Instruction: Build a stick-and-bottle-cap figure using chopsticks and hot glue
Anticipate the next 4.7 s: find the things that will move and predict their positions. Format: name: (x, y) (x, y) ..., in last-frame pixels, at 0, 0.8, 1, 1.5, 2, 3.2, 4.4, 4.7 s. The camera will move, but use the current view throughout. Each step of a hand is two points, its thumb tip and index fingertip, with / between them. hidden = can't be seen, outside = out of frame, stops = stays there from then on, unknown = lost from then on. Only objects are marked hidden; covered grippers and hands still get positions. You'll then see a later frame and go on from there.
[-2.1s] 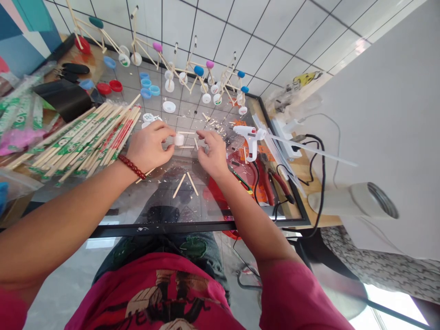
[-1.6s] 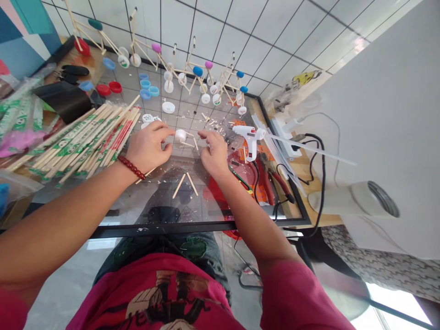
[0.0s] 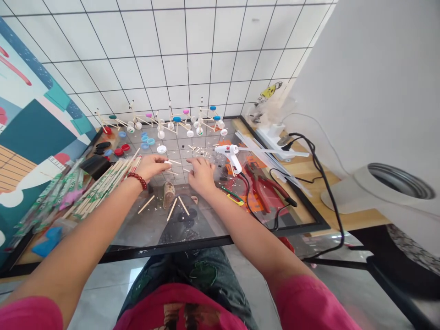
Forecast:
cut chopstick piece: (184, 205) (184, 205) (184, 205) (184, 205) (184, 205) (182, 196) (175, 228) (172, 199)
cut chopstick piece: (146, 204) (146, 204) (146, 204) (154, 199) (159, 174) (154, 190) (120, 164) (123, 168)
left hand: (175, 166)/(168, 164) (173, 164)/(169, 161) (161, 158)/(158, 155) (151, 204)/(144, 209) (164, 180)/(159, 172) (157, 192)/(154, 190) (124, 164)/(116, 155) (125, 163)/(119, 159)
right hand: (194, 172)/(185, 162) (193, 173)/(185, 163) (193, 173)/(185, 163) (190, 171)/(181, 167) (178, 196)/(177, 197) (189, 198)/(189, 199) (182, 244)/(166, 231) (172, 210)/(167, 198)

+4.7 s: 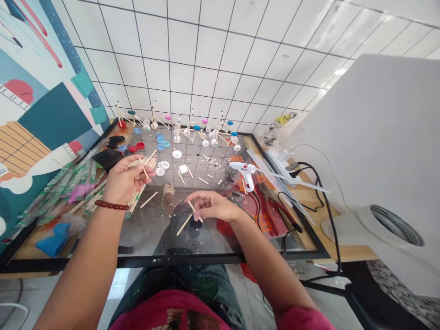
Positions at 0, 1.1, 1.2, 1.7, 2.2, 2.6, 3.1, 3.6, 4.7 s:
cut chopstick piece: (195, 211) (191, 200) (190, 200) (189, 196) (189, 191) (194, 190) (192, 194) (181, 202) (193, 178)
cut chopstick piece: (144, 169) (186, 205) (187, 205) (187, 200) (187, 194) (191, 195) (189, 193) (179, 178) (184, 183)
left hand: (149, 165)/(141, 160) (191, 194)/(188, 195) (191, 197)/(189, 194) (190, 189)/(185, 190) (188, 194)/(183, 196) (193, 200)/(186, 202) (195, 199)/(190, 203) (181, 183)/(175, 185) (191, 189)/(187, 187)
right hand: (194, 222)/(184, 207) (187, 200)/(188, 193) (186, 202)/(188, 193) (187, 199)/(189, 202) (193, 192)/(189, 194) (192, 190)/(192, 187) (195, 187)/(194, 191) (185, 203)/(190, 204) (192, 188)/(193, 186)

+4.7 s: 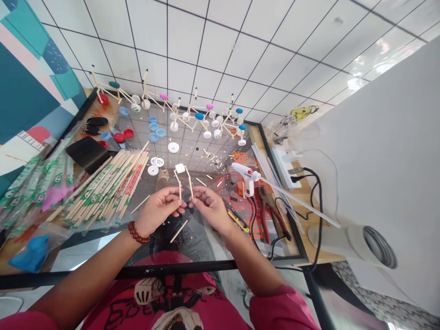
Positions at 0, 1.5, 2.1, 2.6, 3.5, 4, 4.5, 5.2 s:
cut chopstick piece: (190, 186) (198, 201) (198, 201) (192, 206) (188, 207) (194, 200) (191, 204) (190, 206)
cut chopstick piece: (180, 191) (189, 209) (190, 210) (184, 214) (173, 221) stops
cut chopstick piece: (140, 204) (140, 204) (140, 204) (140, 204) (149, 204) (189, 198) (191, 205) (189, 207)
left hand: (188, 202)/(183, 193) (194, 216)/(191, 218) (195, 215)/(192, 220) (179, 231)/(178, 233) (142, 204)/(141, 211) (193, 204)/(184, 199) (198, 209)/(190, 206) (199, 211)/(193, 212)
right hand: (190, 199)/(190, 191) (190, 203)/(191, 206) (189, 205)/(189, 207) (183, 208)/(188, 215) (183, 212)/(182, 207) (190, 201)/(190, 198) (189, 204)/(188, 200) (188, 203)/(187, 203)

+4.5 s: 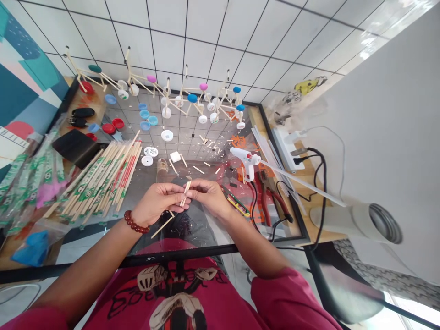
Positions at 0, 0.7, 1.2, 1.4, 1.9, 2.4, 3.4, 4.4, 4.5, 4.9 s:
cut chopstick piece: (187, 192) (186, 194) (186, 194) (188, 195) (187, 194) (192, 215) (198, 213) stops
cut chopstick piece: (171, 214) (171, 214) (171, 214) (171, 214) (171, 214) (171, 214) (171, 214) (166, 198) stops
cut chopstick piece: (184, 193) (184, 195) (184, 195) (186, 196) (184, 195) (190, 215) (195, 213) stops
longer cut chopstick piece: (162, 227) (162, 227) (162, 227) (162, 227) (162, 227) (162, 227) (158, 200) hidden hidden hidden
left hand: (194, 197)/(187, 195) (196, 199)/(190, 201) (196, 199)/(190, 203) (194, 198)/(190, 203) (193, 206)/(183, 213) (153, 212)/(152, 214) (150, 202)/(152, 201) (176, 213)/(179, 211) (175, 212)/(179, 208) (172, 210)/(177, 212)
right hand: (185, 192)/(184, 189) (183, 191)/(184, 192) (183, 191)/(185, 191) (185, 190)/(188, 192) (188, 190)/(182, 188) (185, 205)/(192, 209) (199, 225)/(198, 205) (189, 238)/(194, 195) (190, 239)/(194, 196) (188, 232)/(195, 197)

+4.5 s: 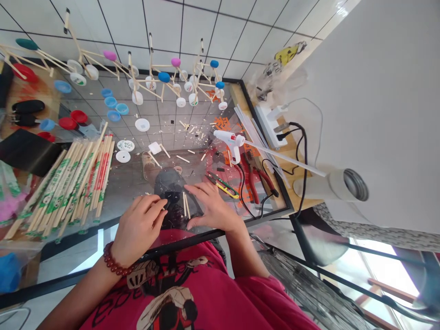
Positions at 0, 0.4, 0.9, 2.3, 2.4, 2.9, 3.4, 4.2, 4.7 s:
white bottle cap with two stick legs: (155, 149) (155, 149) (155, 149) (155, 149) (155, 150) (153, 149) (160, 162) stops
cut chopstick piece: (148, 194) (148, 193) (153, 186) (147, 186) (147, 186) (147, 186) hidden hidden hidden
left hand: (163, 207)/(167, 203) (159, 205)/(166, 206) (152, 205)/(164, 205) (133, 152)/(154, 142) (138, 150)/(160, 143) (149, 150)/(156, 145) (156, 165)/(159, 158) stops
right hand: (182, 231)/(182, 188) (179, 225)/(182, 188) (187, 221)/(184, 192) (186, 164)/(181, 161) (186, 165)/(180, 160) (186, 166)/(183, 161) (184, 167)/(179, 163) (184, 168)/(177, 167) (184, 168)/(176, 169)

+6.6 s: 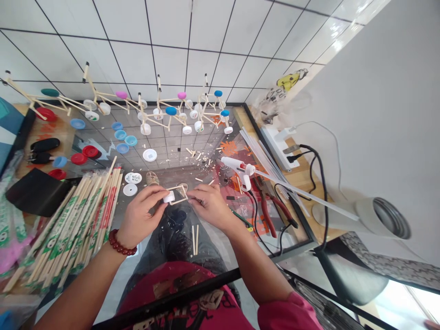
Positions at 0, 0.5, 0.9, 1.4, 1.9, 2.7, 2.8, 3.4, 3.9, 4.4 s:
right hand: (190, 200)/(184, 199) (191, 200)/(184, 199) (191, 200)/(184, 198) (191, 200)/(184, 199) (191, 201)/(183, 198) (191, 200)/(184, 197) (191, 200)/(183, 195) (225, 207)/(223, 206) (194, 185)/(190, 186) (217, 203)/(215, 209)

